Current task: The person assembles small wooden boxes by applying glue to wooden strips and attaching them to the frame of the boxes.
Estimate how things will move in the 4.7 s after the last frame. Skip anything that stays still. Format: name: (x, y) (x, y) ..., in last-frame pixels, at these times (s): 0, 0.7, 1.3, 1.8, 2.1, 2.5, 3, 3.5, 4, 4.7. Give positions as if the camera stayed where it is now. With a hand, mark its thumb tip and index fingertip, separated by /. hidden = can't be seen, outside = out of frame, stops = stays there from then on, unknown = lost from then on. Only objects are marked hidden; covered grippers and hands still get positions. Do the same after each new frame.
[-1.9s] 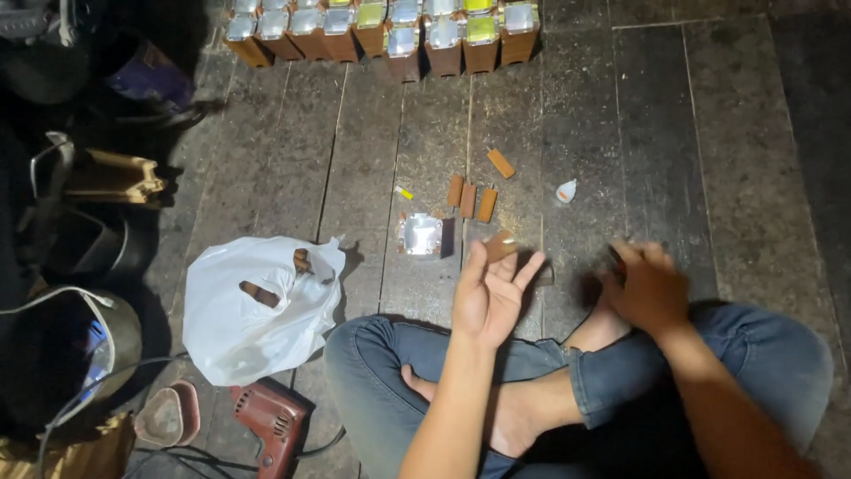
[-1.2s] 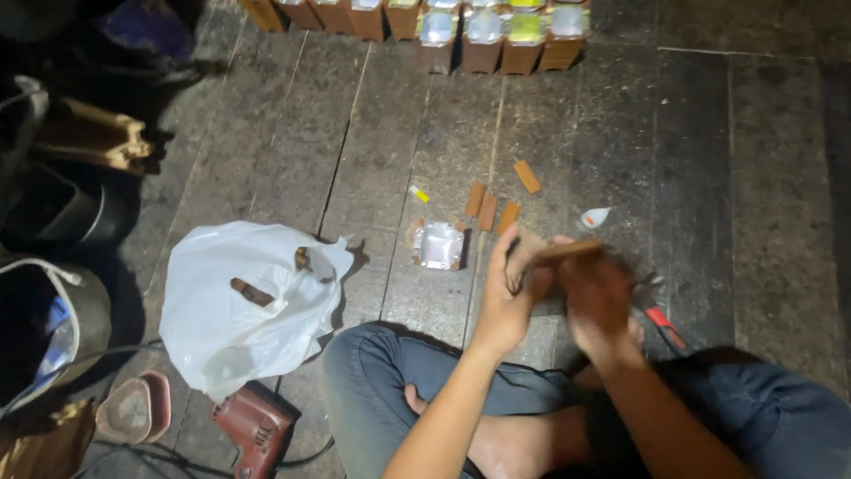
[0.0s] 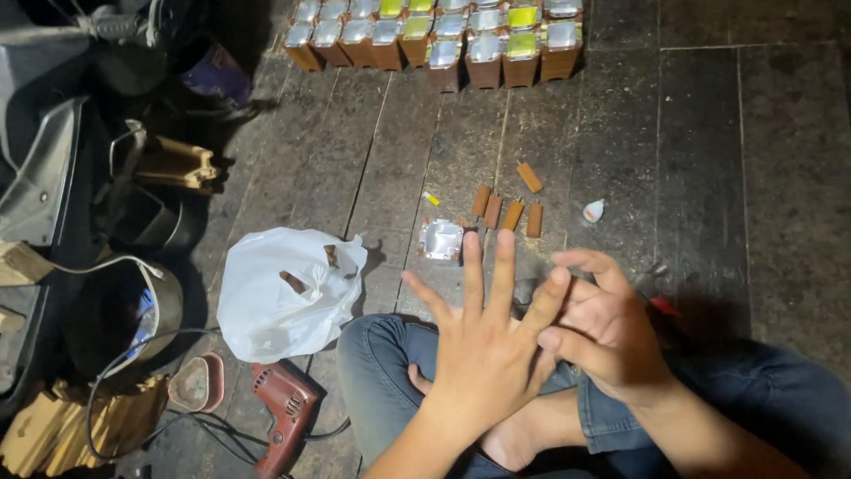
left hand: (568, 335)/(566, 270) (574, 336)/(597, 298) (548, 309)/(548, 281) (575, 322)/(584, 264) (559, 322)/(574, 273) (553, 304)/(571, 266) (547, 295)/(594, 282) (549, 308)/(580, 273) (551, 315)/(572, 273) (524, 288)/(538, 249)
right hand: (545, 338)/(556, 263) (548, 346)/(544, 341) (537, 341)/(546, 345) (540, 328)/(592, 285) (535, 318)/(561, 281) (536, 318)/(545, 312) (534, 329)/(565, 286) (529, 323)/(538, 271) (527, 327)/(533, 277) (520, 306)/(496, 265)

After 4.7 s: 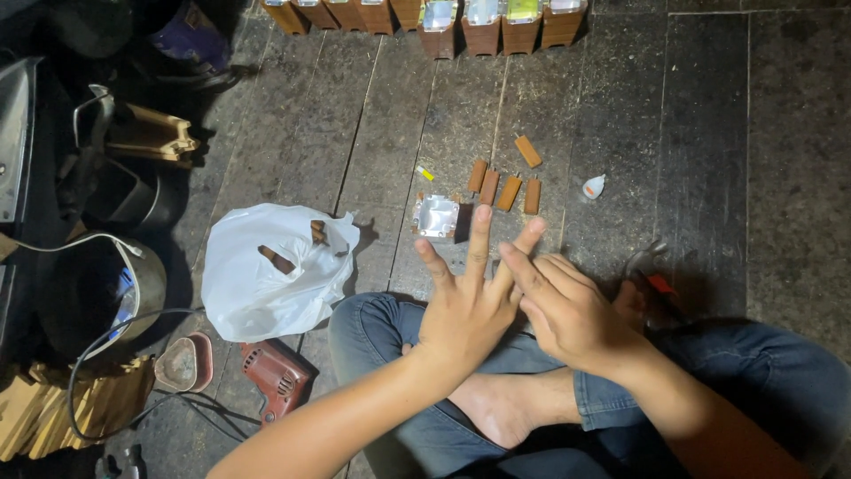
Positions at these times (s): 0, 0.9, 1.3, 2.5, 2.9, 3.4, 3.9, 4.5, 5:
left hand: (525, 270)/(543, 229) (523, 269)/(529, 228) (522, 272)/(528, 234) (519, 281)/(532, 257) (519, 282)/(531, 258) (550, 300)/(552, 243) (538, 294)/(545, 259) (563, 338)/(584, 282) (569, 322)/(564, 278)
right hand: (522, 288)/(498, 246) (524, 296)/(518, 241) (521, 295)/(518, 237) (524, 309)/(527, 257) (520, 308)/(505, 263) (532, 317)/(538, 252) (525, 313)/(543, 260) (532, 332)/(532, 319) (536, 321)/(595, 289)

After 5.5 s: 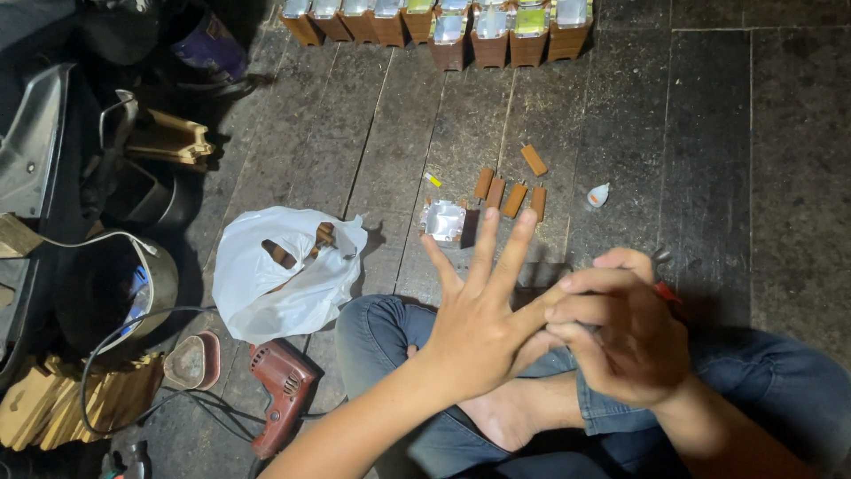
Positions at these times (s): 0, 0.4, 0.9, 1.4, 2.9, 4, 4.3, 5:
left hand: (571, 335)/(575, 276) (577, 330)/(589, 286) (531, 298)/(600, 257) (447, 327)/(539, 221) (626, 418)/(585, 266) (551, 445)/(620, 295) (578, 445)/(606, 285) (531, 431)/(603, 280)
right hand: (567, 317)/(556, 315) (571, 335)/(554, 313) (565, 313)/(581, 281) (566, 310)/(584, 289) (580, 316)/(664, 233) (574, 337)/(641, 255) (575, 336)/(643, 248) (574, 325)/(634, 261)

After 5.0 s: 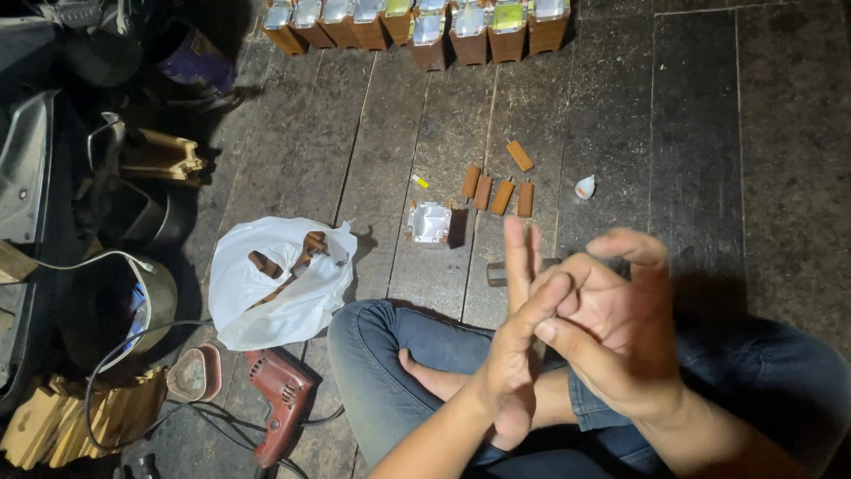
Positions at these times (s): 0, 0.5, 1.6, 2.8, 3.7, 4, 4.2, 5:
left hand: (494, 435)/(560, 280) (383, 303)/(486, 231) (553, 420)/(564, 292) (384, 331)/(457, 221) (586, 425)/(577, 285) (585, 426)/(572, 293) (593, 423)/(581, 288) (572, 379)/(577, 287)
right hand: (544, 325)/(595, 259) (522, 324)/(528, 309) (540, 326)/(580, 253) (526, 331)/(560, 253) (538, 321)/(587, 244) (536, 328)/(573, 246) (538, 335)/(585, 241) (536, 334)/(535, 323)

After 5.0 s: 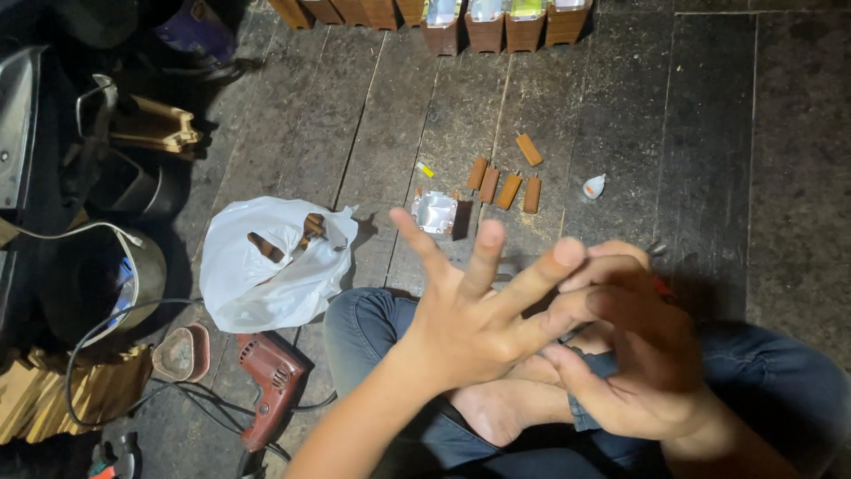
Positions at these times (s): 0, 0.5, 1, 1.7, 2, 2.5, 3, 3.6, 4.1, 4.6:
left hand: (591, 385)/(606, 291) (602, 300)/(605, 255) (584, 251)/(589, 266) (598, 291)/(577, 217) (571, 252)/(568, 227) (588, 242)/(592, 279) (594, 263)/(581, 222) (593, 266)/(580, 218) (612, 277)/(585, 222) (614, 286)/(590, 220)
right hand: (558, 337)/(559, 325) (554, 330)/(581, 273) (556, 321)/(561, 303) (560, 319)/(590, 266) (559, 312)/(559, 284) (565, 311)/(568, 290) (561, 311)/(569, 292) (560, 311)/(600, 263) (563, 305)/(576, 288) (566, 306)/(573, 290)

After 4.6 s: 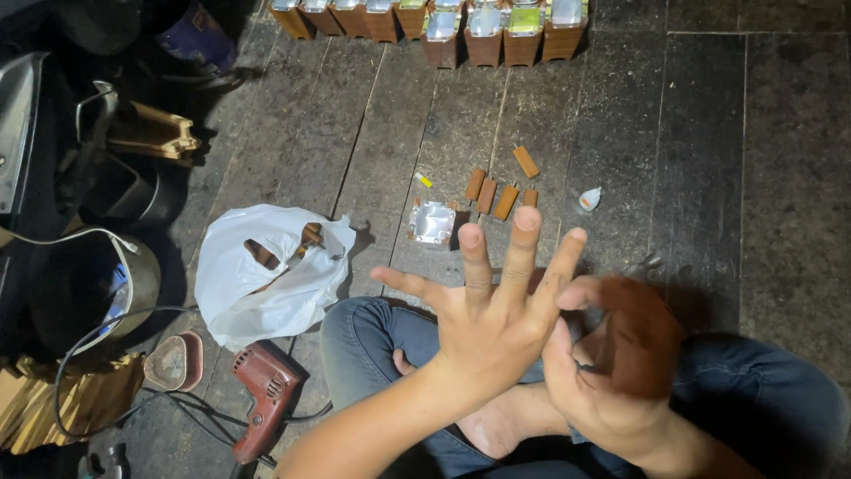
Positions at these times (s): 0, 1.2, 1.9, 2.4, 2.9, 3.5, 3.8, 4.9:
left hand: (610, 296)/(585, 232) (575, 261)/(580, 232) (567, 278)/(565, 248) (525, 262)/(562, 236) (566, 317)/(594, 278) (571, 336)/(602, 291) (585, 318)/(608, 317) (600, 339)/(597, 292)
right hand: (563, 317)/(569, 301) (564, 318)/(563, 305) (538, 321)/(558, 345) (579, 327)/(583, 311) (599, 310)/(606, 260) (560, 317)/(538, 317) (570, 278)/(573, 317) (557, 358)/(549, 328)

